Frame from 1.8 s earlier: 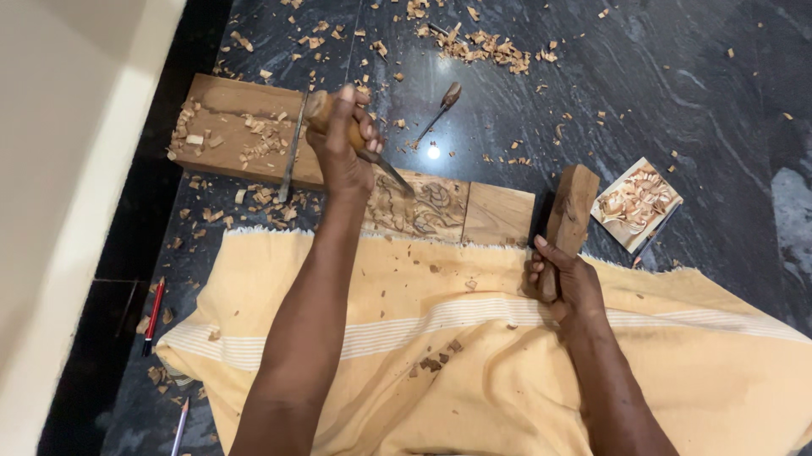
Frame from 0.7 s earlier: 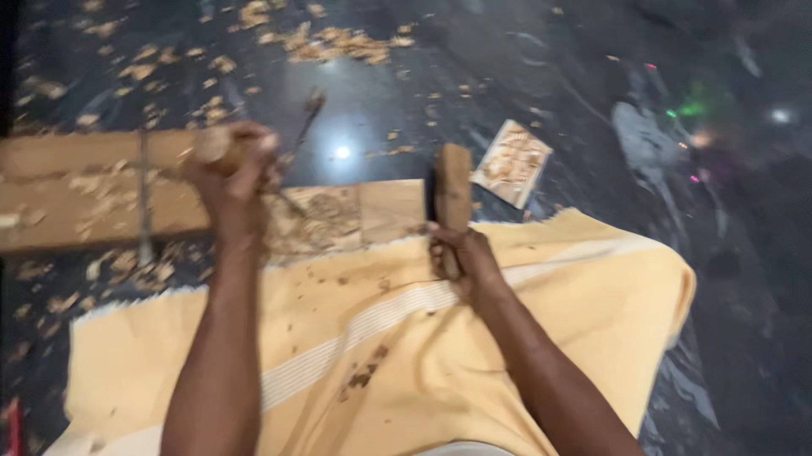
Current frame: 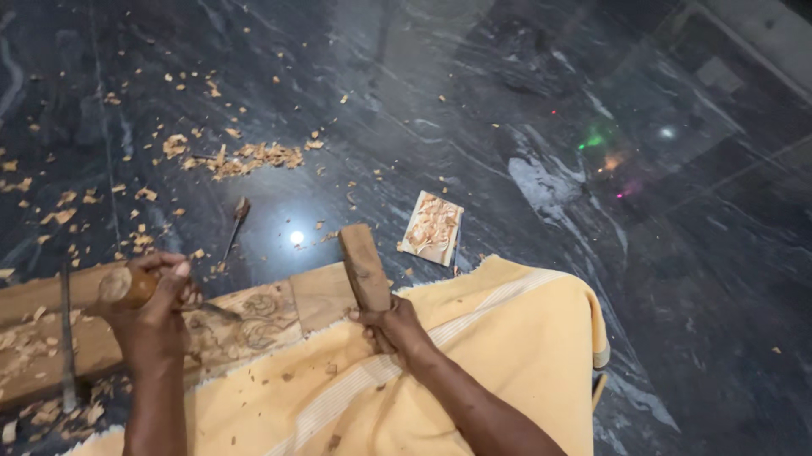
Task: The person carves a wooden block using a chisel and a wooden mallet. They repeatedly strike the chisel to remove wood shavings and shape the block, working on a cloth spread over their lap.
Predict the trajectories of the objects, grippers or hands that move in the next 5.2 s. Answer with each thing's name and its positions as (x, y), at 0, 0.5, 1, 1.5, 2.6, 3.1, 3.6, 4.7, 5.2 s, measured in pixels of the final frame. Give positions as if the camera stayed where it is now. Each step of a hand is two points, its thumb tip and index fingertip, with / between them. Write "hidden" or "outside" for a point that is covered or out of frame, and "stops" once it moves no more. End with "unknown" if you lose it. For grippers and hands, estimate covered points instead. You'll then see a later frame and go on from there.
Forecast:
wood-handled chisel: (165, 296) (158, 304) (152, 304) (159, 294) (217, 283) (221, 276) (220, 283) (255, 289) (225, 287)
wooden block mallet: (368, 281) (365, 283) (363, 284) (364, 283) (379, 285) (382, 285) (381, 285) (379, 282) (341, 183)
left hand: (185, 268)/(174, 264) (176, 275)/(162, 269) (170, 274)/(158, 273) (178, 269)/(164, 264) (256, 258)/(242, 254) (252, 250)/(243, 243) (257, 254)/(242, 249) (290, 265)/(274, 255) (256, 264)/(243, 262)
right hand: (354, 313)/(360, 309) (351, 315)/(359, 311) (347, 316)/(357, 312) (358, 315)/(360, 313) (370, 317)/(379, 315) (372, 316)/(381, 318) (372, 316)/(380, 316) (368, 314)/(375, 312) (308, 239)/(341, 208)

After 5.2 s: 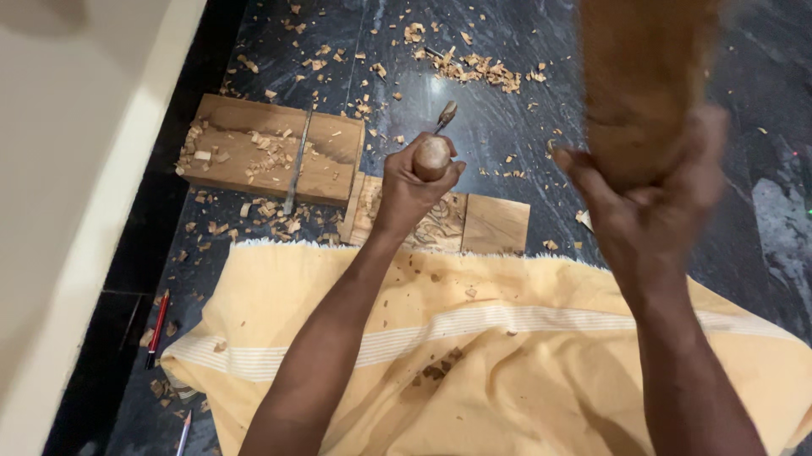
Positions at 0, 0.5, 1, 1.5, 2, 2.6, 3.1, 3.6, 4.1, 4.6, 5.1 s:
wood-handled chisel: (428, 174) (425, 176) (477, 165) (501, 200) (493, 195) (498, 197) (494, 190) (489, 180) (489, 175) (362, 173) (379, 173)
wooden block mallet: (644, 101) (475, 155) (621, 243) (623, 249) (617, 246) (621, 194) (590, 176) (592, 147) (617, 133) (618, 231) (616, 228)
left hand: (462, 165)/(452, 158) (461, 164)/(434, 179) (527, 151)/(511, 120) (559, 199)/(545, 172) (546, 195)/(531, 166) (533, 197)/(538, 172) (525, 187)/(529, 145) (525, 169)/(520, 136) (528, 158)/(518, 128) (376, 144)/(368, 136) (399, 150)/(391, 144)
right hand: (561, 152)/(632, 129) (523, 200)/(538, 169) (570, 270)/(585, 275) (578, 276)/(588, 278) (569, 274)/(584, 274) (564, 230)/(591, 224) (561, 215)/(590, 200) (570, 192)/(597, 169) (581, 188)/(614, 159) (573, 273)/(601, 261) (570, 271)/(603, 248)

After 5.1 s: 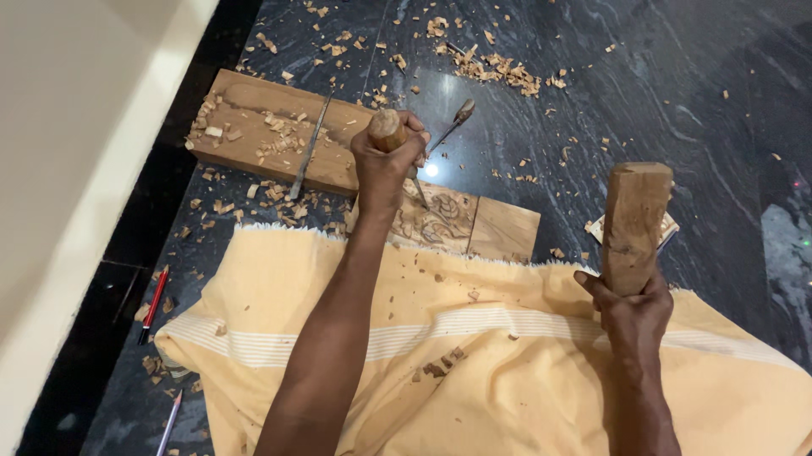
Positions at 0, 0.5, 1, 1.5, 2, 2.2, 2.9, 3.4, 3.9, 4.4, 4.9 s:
wood-handled chisel: (402, 156) (405, 154) (408, 153) (427, 145) (412, 166) (411, 165) (519, 194) (512, 206) (512, 197) (510, 195) (508, 184)
wooden block mallet: (633, 237) (628, 234) (626, 233) (668, 216) (447, 124) (458, 94) (678, 251) (672, 243) (637, 219) (645, 205) (663, 155)
left hand: (425, 134)/(418, 126) (429, 135)/(424, 127) (434, 136)/(428, 129) (461, 131)/(451, 119) (446, 157)/(438, 160) (438, 163)/(432, 159) (588, 202)/(575, 169) (559, 214)/(559, 197) (550, 200)/(559, 174) (546, 193)/(558, 174) (545, 178)/(552, 144)
right hand: (581, 274)/(616, 255) (579, 274)/(615, 255) (578, 271)/(610, 258) (601, 254)/(640, 240) (511, 143)/(527, 120) (503, 152)/(525, 120) (617, 272)/(632, 275) (608, 271)/(625, 273) (581, 253)/(613, 247) (579, 239)/(603, 242) (589, 205)/(615, 196)

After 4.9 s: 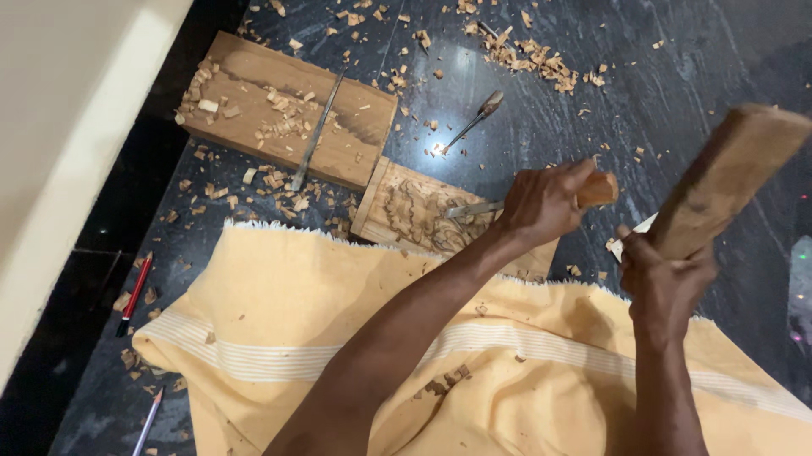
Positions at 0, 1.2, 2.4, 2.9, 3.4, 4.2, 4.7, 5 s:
wood-handled chisel: (537, 200) (453, 150) (447, 153) (449, 164) (427, 169) (420, 161) (424, 173) (418, 170)
wooden block mallet: (714, 193) (645, 248) (666, 248) (747, 192) (503, 163) (689, 194) (610, 118) (437, 105)
left hand: (577, 199)/(592, 164) (490, 131)/(485, 121) (489, 120)/(475, 122) (481, 152)/(482, 145) (459, 145)/(447, 164) (443, 115)/(437, 116) (447, 141)/(445, 144) (449, 151)/(436, 142)
right hand: (622, 235)/(652, 228) (592, 290)/(625, 277) (603, 288)/(639, 275) (632, 244)/(707, 218) (564, 215)/(575, 184) (620, 254)/(683, 259) (556, 178)/(657, 150) (521, 139)/(537, 110)

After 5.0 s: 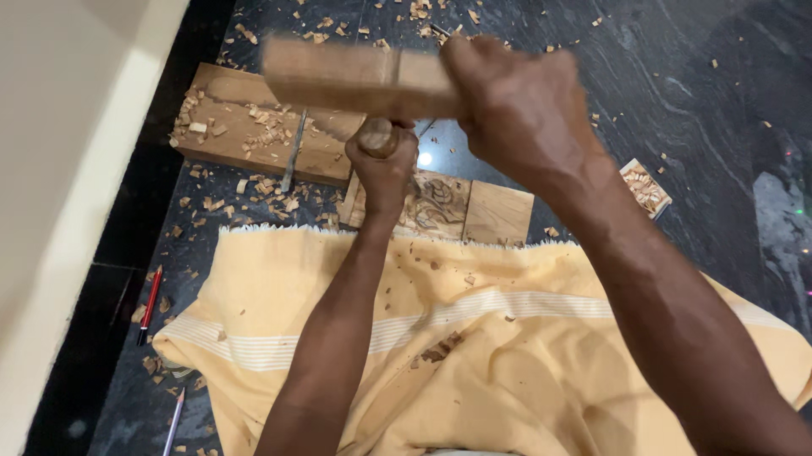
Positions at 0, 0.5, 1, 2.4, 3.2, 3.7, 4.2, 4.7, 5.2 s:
wood-handled chisel: (386, 155) (390, 166) (375, 115) (395, 145) (509, 181) (509, 181) (511, 184) (505, 183) (502, 173)
wooden block mallet: (381, 81) (403, 129) (608, 198) (449, 109) (676, 203) (675, 198) (670, 191) (645, 191) (647, 160)
left hand: (411, 132)/(397, 125) (418, 144)/(392, 153) (388, 71)/(380, 72) (414, 121)/(401, 118) (557, 181)/(552, 159) (559, 181)/(550, 146) (546, 180)/(549, 161) (537, 181)/(546, 164) (537, 171)/(541, 147)
right hand: (460, 100)/(464, 70) (489, 119)/(485, 116) (552, 237)/(573, 234) (510, 147)/(518, 121) (605, 242)/(631, 238) (600, 240)/(629, 237) (586, 229)/(616, 222) (570, 228)/(605, 215) (570, 209)/(596, 205)

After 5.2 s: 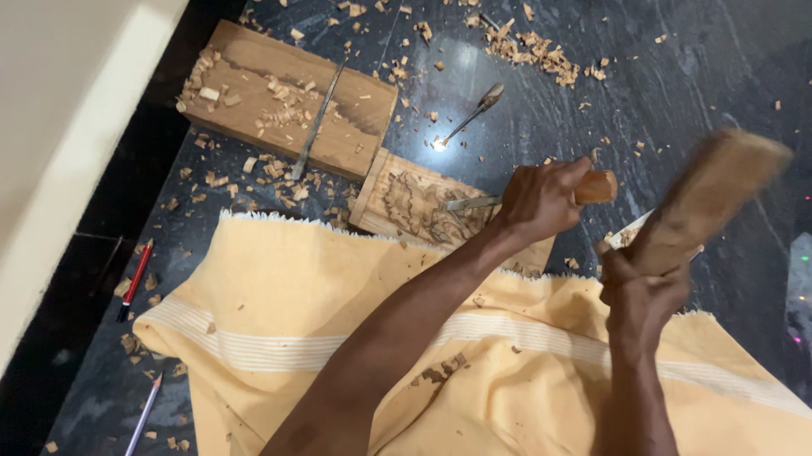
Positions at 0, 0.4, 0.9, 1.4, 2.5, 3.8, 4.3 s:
wood-handled chisel: (535, 195) (534, 190) (527, 167) (535, 194) (551, 207) (520, 227) (517, 230)
wooden block mallet: (698, 210) (657, 194) (667, 179) (716, 207) (731, 244) (619, 275) (627, 282)
left hand: (574, 199)/(583, 175) (572, 188)/(583, 159) (568, 161)/(563, 138) (570, 195)/(578, 173) (617, 218)/(607, 194) (562, 242)/(560, 227) (569, 245)/(554, 230)
right hand: (602, 247)/(630, 247) (600, 232)/(640, 220) (606, 230)/(655, 212) (628, 244)/(668, 234) (640, 277)/(668, 279) (567, 302)/(605, 295) (560, 307)/(598, 301)

